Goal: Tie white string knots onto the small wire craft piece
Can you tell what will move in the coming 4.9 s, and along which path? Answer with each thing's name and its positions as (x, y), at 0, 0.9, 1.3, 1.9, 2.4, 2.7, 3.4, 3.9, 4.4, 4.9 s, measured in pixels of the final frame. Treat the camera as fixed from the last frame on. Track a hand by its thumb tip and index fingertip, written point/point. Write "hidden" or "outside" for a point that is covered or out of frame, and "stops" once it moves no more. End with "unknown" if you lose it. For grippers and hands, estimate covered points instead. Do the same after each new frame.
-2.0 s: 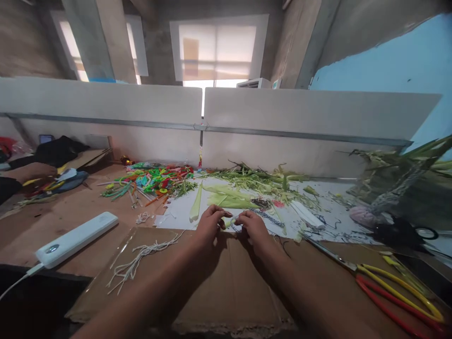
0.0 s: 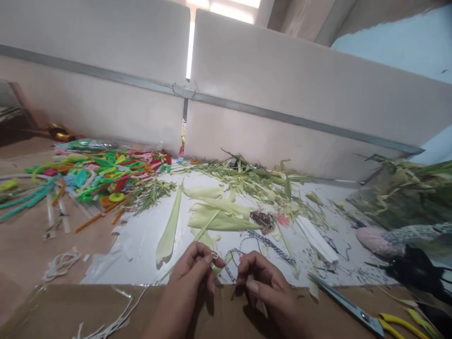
short white string: (218, 258) (229, 275) (228, 271) (237, 276) (237, 285) (237, 287) (240, 293) (241, 286) stops
left hand: (215, 255)/(216, 263) (223, 275)/(222, 279) (218, 266)/(218, 272) (237, 274)/(228, 283) (238, 280)/(233, 287) (238, 281)/(233, 288) (233, 297)/(235, 297) (248, 286)/(235, 287) (247, 293)/(238, 285) (245, 282)/(235, 293)
right hand: (246, 282)/(241, 275) (236, 278)/(236, 281) (243, 272)/(247, 282) (247, 275)/(240, 269) (241, 290)/(242, 291) (241, 286)/(243, 291) (249, 296)/(249, 299) (244, 289)/(246, 290) (245, 290)/(248, 291) (247, 285)/(249, 282)

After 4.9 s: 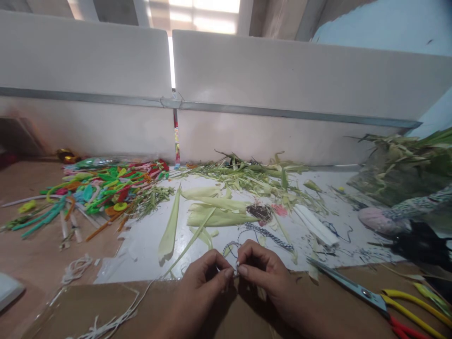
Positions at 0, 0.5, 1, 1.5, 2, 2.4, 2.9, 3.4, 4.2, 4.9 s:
short white string: (236, 270) (232, 268) (233, 277) (230, 270) (226, 260) (227, 256) (230, 254) (226, 258) (236, 263) (240, 269)
left hand: (236, 267)/(230, 280) (228, 257)/(221, 272) (233, 261)/(225, 273) (228, 255)/(222, 267) (211, 241)/(210, 259) (209, 239)/(208, 258) (223, 245)/(220, 254) (227, 252)/(220, 263) (240, 266)/(230, 274) (231, 262)/(223, 265)
right hand: (239, 271)/(242, 269) (239, 256)/(243, 261) (236, 261)/(239, 265) (231, 273)/(237, 276) (246, 275)/(248, 272) (249, 266)/(253, 266) (240, 260)/(245, 264) (235, 268)/(241, 272) (233, 270)/(228, 262) (248, 250)/(247, 253)

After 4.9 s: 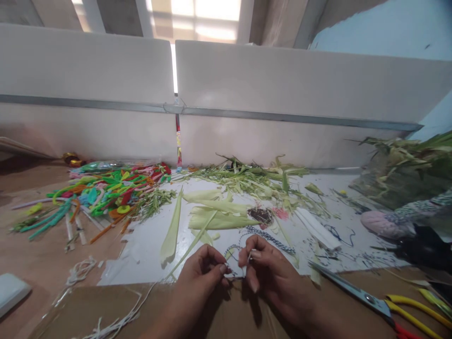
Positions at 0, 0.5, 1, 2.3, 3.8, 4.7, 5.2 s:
short white string: (242, 272) (238, 271) (240, 266) (237, 266) (236, 262) (259, 237) (260, 249)
left hand: (232, 265)/(224, 268) (233, 265)/(225, 267) (240, 275)/(235, 276) (240, 267)/(234, 274) (228, 263)/(224, 270) (217, 262)/(215, 267) (227, 255)/(226, 236)
right hand: (249, 253)/(248, 256) (244, 261)/(242, 251) (240, 262)/(242, 266) (236, 270)/(236, 269) (249, 255)/(251, 260) (260, 233)/(262, 236) (258, 250)/(259, 250)

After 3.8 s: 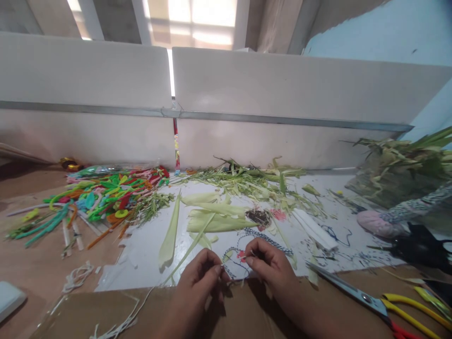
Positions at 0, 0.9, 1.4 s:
short white string: (234, 265) (257, 239) (256, 251)
left hand: (226, 265)/(222, 272) (216, 265)/(213, 270) (224, 257)/(223, 238)
right hand: (247, 258)/(249, 262) (257, 235)/(260, 238) (254, 252)/(256, 252)

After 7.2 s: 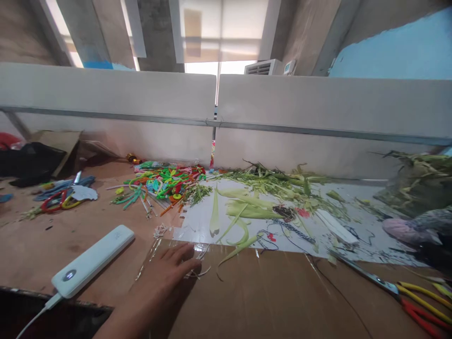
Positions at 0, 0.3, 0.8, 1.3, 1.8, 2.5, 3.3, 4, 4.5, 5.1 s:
short white string: hidden (198, 262) (263, 229) (267, 228) (266, 224) (268, 222) (272, 224) stops
left hand: (185, 272)/(198, 264) (186, 266)/(200, 256) (256, 232)/(257, 232) (254, 226)/(254, 231) (261, 220)/(256, 226) (271, 213)/(265, 222) (272, 221)/(272, 221) (269, 221)/(267, 228) stops

